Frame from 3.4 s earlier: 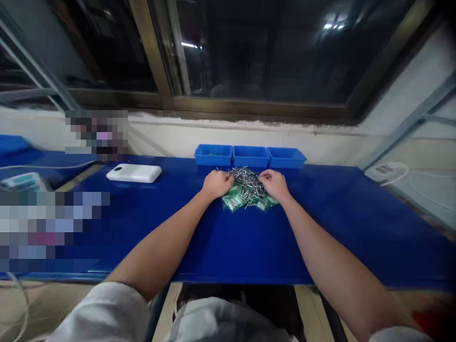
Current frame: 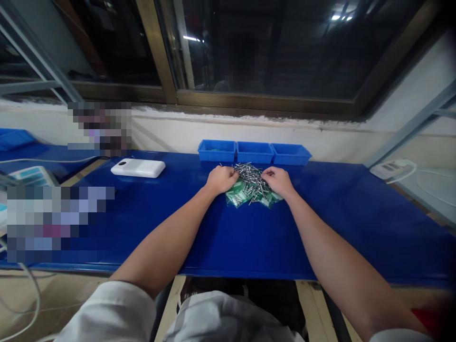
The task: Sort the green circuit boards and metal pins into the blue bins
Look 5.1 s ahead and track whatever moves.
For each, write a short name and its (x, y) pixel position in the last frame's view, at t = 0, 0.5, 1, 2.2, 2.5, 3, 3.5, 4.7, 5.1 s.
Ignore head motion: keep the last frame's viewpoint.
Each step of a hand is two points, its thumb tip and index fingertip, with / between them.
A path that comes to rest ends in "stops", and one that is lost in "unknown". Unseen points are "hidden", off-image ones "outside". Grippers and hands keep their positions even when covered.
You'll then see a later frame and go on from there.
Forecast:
left hand: (237, 173)/(232, 180) (235, 174)/(237, 172) (238, 169)/(238, 169) (245, 181)/(242, 172) (245, 175)/(242, 170) (238, 164)/(234, 159) (250, 190)/(242, 184) (244, 191)/(243, 171) (247, 196)/(246, 174)
right hand: (263, 176)/(262, 176) (262, 173)/(262, 171) (261, 170)/(261, 169) (247, 186)/(244, 172) (248, 178)/(247, 169) (264, 162)/(265, 160) (260, 166)/(256, 170) (257, 195)/(260, 166) (254, 195)/(254, 172)

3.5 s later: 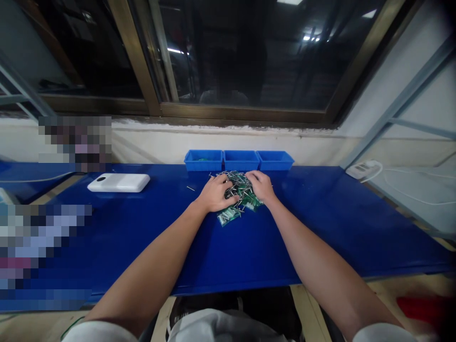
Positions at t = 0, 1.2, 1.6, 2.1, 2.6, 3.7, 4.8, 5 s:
pile of green circuit boards and metal pins: (239, 194) (238, 194) (237, 192) (237, 188) (235, 186) (237, 188) (227, 187) (225, 187)
left hand: (239, 198)/(232, 192) (233, 199)/(232, 179) (237, 203)/(235, 182) (230, 187)/(230, 180) (215, 174)/(215, 165) (244, 205)/(240, 182) (212, 177)/(199, 172) (196, 170)/(186, 166)
right hand: (247, 173)/(244, 177) (247, 203)/(248, 173) (244, 203)/(243, 179) (248, 188)/(243, 178) (250, 178)/(251, 169) (247, 192)/(241, 174) (241, 208)/(243, 172) (239, 205)/(243, 173)

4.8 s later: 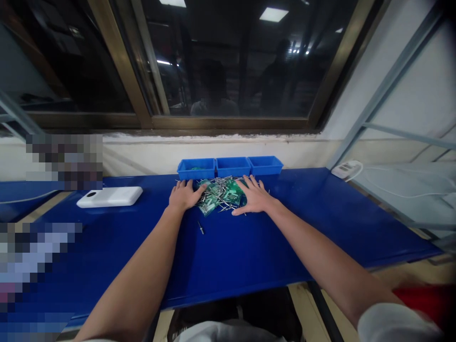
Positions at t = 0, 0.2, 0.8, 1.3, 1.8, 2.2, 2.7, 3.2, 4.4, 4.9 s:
left hand: (206, 185)/(193, 181) (190, 179)/(179, 176) (192, 187)/(186, 188) (224, 204)/(208, 179) (233, 203)/(226, 179) (230, 201)/(225, 183) (221, 183)/(223, 180) (217, 200)/(218, 191) (213, 212)/(203, 182) (216, 179)/(208, 184)
right hand: (235, 214)/(236, 179) (234, 211)/(236, 180) (234, 199)/(237, 181) (241, 206)/(246, 175) (236, 207)/(227, 177) (231, 203)/(223, 183) (241, 183)/(241, 178) (246, 188)/(249, 171) (258, 182)/(266, 173) (234, 182)/(241, 177)

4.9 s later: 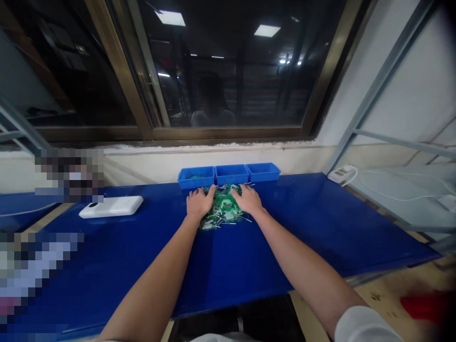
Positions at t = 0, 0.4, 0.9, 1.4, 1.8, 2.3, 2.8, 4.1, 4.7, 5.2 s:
left hand: (214, 187)/(206, 192) (217, 192)/(211, 189) (214, 190)/(214, 189) (213, 189)/(213, 188) (203, 191)/(206, 186) (208, 194)/(208, 187) (208, 189)/(209, 183) (225, 194)/(228, 192) (192, 183)/(194, 188) (189, 187)/(183, 179)
right hand: (232, 189)/(239, 185) (245, 189)/(240, 184) (240, 190)/(240, 186) (235, 192)/(237, 185) (236, 192)/(239, 186) (242, 192)/(243, 191) (244, 185)/(242, 187) (234, 187)/(233, 191) (256, 178)/(256, 171) (257, 178)/(258, 168)

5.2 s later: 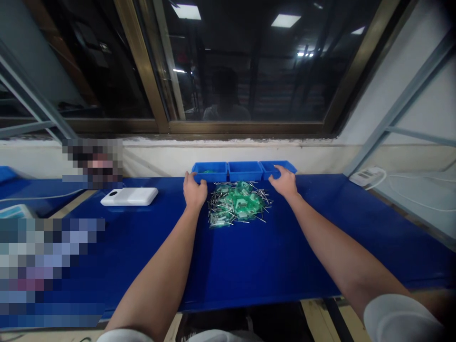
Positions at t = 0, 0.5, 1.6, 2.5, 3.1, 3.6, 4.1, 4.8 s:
right hand: (272, 175)/(274, 165) (265, 177)/(266, 166) (246, 178)/(245, 169) (261, 187)/(259, 187) (259, 185)/(258, 189) (246, 184)/(246, 191) (243, 187)/(243, 188) (250, 185)/(250, 170)

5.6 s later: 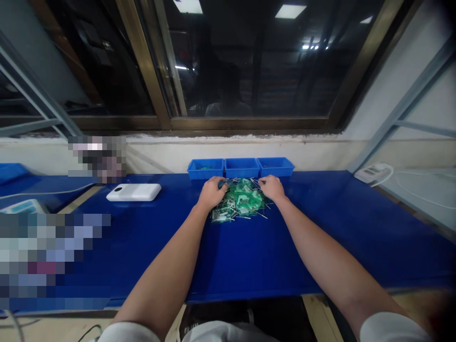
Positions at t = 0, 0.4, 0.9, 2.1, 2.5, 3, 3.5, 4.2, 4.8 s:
left hand: (226, 184)/(227, 180) (226, 184)/(227, 181) (239, 188)/(240, 185) (224, 179)/(222, 187) (220, 183)/(220, 176) (230, 186)/(227, 180) (230, 185)/(229, 180) (243, 189)/(242, 190) (239, 187)/(238, 188)
right hand: (260, 182)/(257, 183) (259, 185)/(258, 186) (250, 185)/(249, 188) (263, 173)/(255, 178) (270, 168)/(266, 166) (254, 187)/(255, 185) (255, 185)/(256, 188) (246, 179)/(249, 185) (247, 185)/(246, 187)

